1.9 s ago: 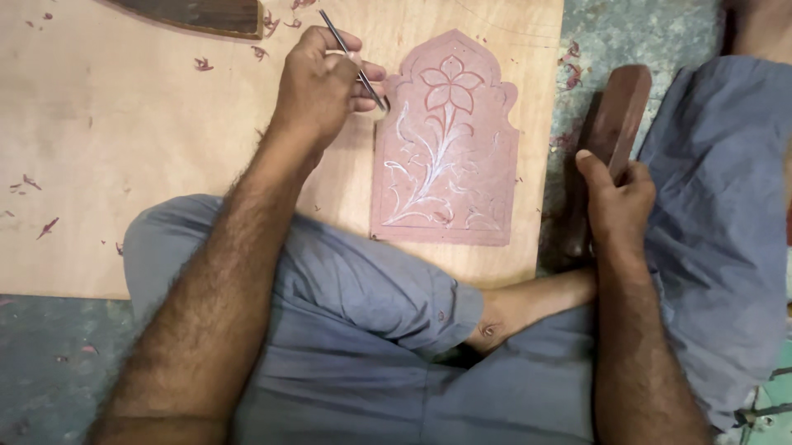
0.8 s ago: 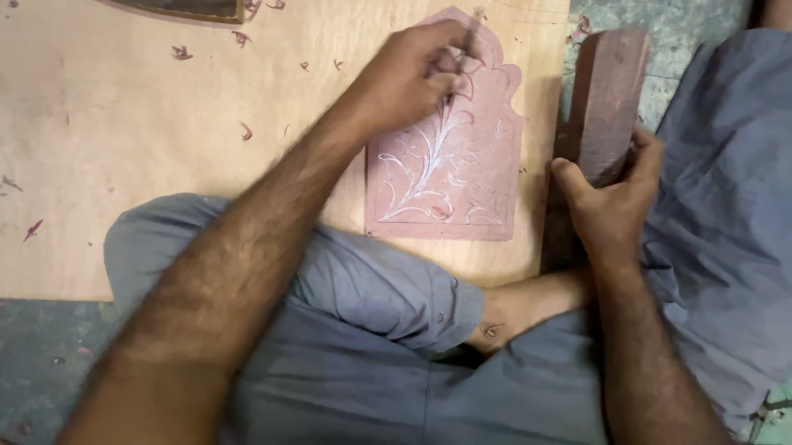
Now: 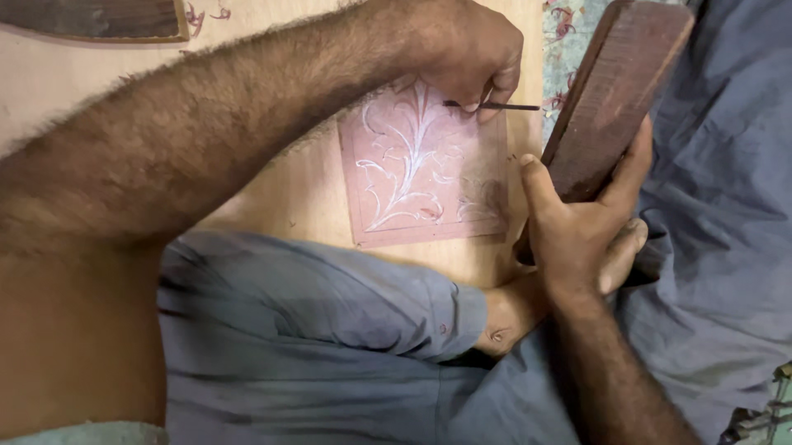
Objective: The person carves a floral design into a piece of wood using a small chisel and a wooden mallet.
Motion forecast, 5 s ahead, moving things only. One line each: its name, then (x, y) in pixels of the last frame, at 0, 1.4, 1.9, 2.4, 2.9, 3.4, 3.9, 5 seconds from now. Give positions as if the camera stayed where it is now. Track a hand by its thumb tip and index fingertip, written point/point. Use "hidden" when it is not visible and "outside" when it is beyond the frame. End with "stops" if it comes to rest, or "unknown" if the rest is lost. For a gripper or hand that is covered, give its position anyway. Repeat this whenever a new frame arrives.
small thin metal chisel: (493, 106) (498, 92) (484, 84) (473, 70) (470, 62) (456, 49) (451, 37) (447, 26)
dark brown wooden mallet: (599, 121) (577, 126) (568, 113) (560, 79) (565, 57) (554, 31) (544, 18) outside
left hand: (460, 107)/(478, 119) (468, 97)/(481, 106) (451, 90)/(469, 100) (449, 85)/(467, 85) (442, 77)/(461, 77) (438, 66)/(452, 62) (442, 57)/(444, 55) (443, 47)/(424, 50)
right hand: (528, 167)/(632, 123) (534, 163)/(632, 105) (536, 150)/(620, 92) (544, 132)/(611, 42) (548, 108)/(606, 5) (550, 89)/outside (538, 67)/outside (515, 39)/outside

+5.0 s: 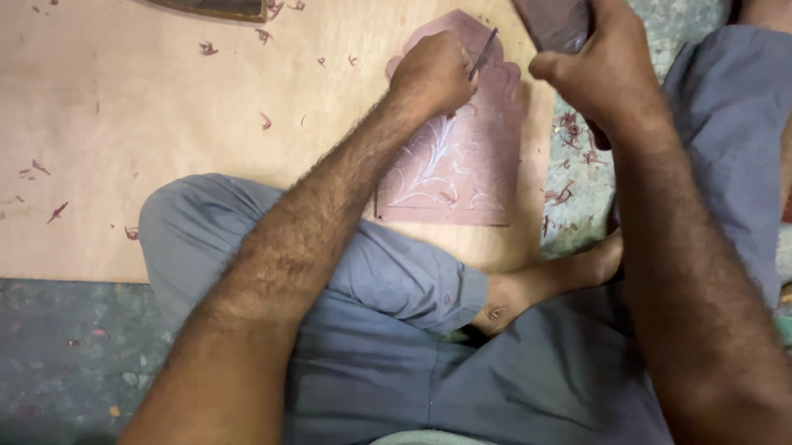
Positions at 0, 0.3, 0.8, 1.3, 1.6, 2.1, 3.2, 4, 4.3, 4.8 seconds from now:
small thin metal chisel: (476, 66) (473, 65) (439, 103) (465, 154) (343, 98) (460, 280) (382, 118) (352, 85) (335, 75) (54, 211)
dark brown wooden mallet: (566, 35) (562, 29) (545, 90) (602, 127) (604, 135) (612, 177) (611, 137) (599, 129) (603, 135) (598, 137)
left hand: (472, 82)/(456, 83) (469, 79)/(456, 76) (438, 104)/(436, 112) (459, 150)/(466, 161) (354, 112)/(362, 122) (455, 289)/(439, 289) (388, 124)/(391, 139) (368, 95)/(364, 89) (352, 79)/(346, 72) (90, 247)/(102, 249)
right hand: (532, 70)/(555, 0) (531, 69)/outside (530, 132)/(550, 68) (574, 145)/(614, 119) (576, 158)/(621, 139) (507, 292)/(523, 291) (597, 167)/(619, 157) (572, 155)/(621, 145) (573, 160)/(622, 149) (571, 165)/(617, 155)

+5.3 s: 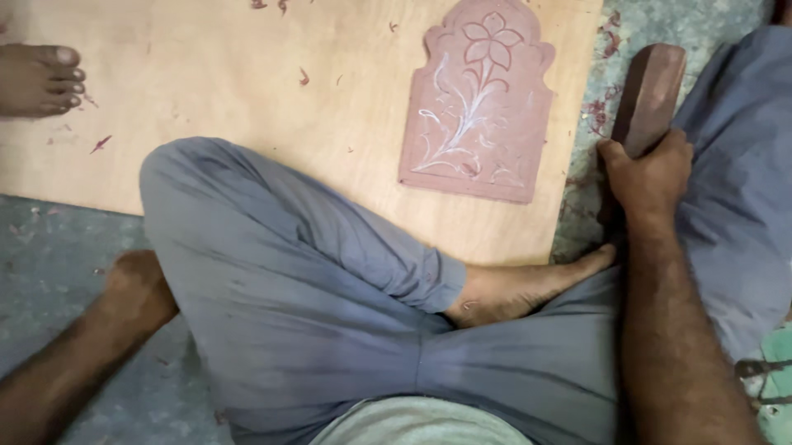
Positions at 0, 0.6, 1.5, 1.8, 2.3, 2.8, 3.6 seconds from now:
small thin metal chisel: (99, 116) (122, 99) (380, 23) hidden hidden hidden (430, 57)
dark brown wooden mallet: (642, 124) (643, 120) (636, 124) (615, 145) (615, 145) (615, 145) (653, 140)
left hand: (192, 179)/(192, 180) (184, 79)/(174, 76) (380, 34)/(385, 51) unknown
right hand: (605, 143)/(658, 135) (609, 145)/(663, 137) (616, 153)/(660, 141) (596, 193)/(639, 180) (572, 203)/(615, 189) (598, 191)/(640, 183) (604, 158)/(663, 154)

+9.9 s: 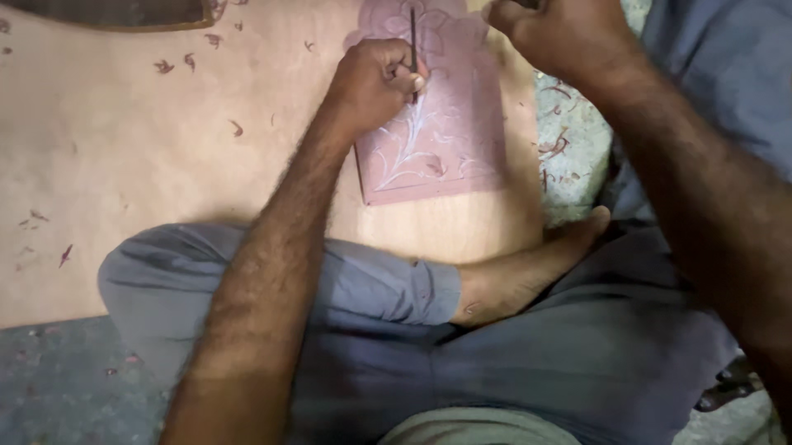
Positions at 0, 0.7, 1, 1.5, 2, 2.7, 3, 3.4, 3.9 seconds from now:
small thin metal chisel: (413, 57) (413, 61) (416, 63) (417, 68) (417, 71) (311, 73) (316, 95) (385, 147) (457, 202)
dark brown wooden mallet: hidden (531, 3) (533, 4) (529, 12) (529, 16) (582, 64) (572, 55) (568, 54) (568, 47)
left hand: (416, 78)/(417, 80) (411, 84)/(415, 89) (415, 87)/(414, 90) (411, 92)/(412, 99) (414, 99)/(413, 101) (331, 122)/(338, 114) (328, 103)/(330, 121) (401, 184)/(405, 161) (439, 227)/(440, 219)
right hand: (495, 23)/(514, 1) (503, 36)/outside (500, 36)/outside (497, 46)/outside (499, 60)/outside (547, 98)/(588, 57) (539, 85)/(582, 49) (539, 81)/(588, 46) (543, 66)/(590, 37)

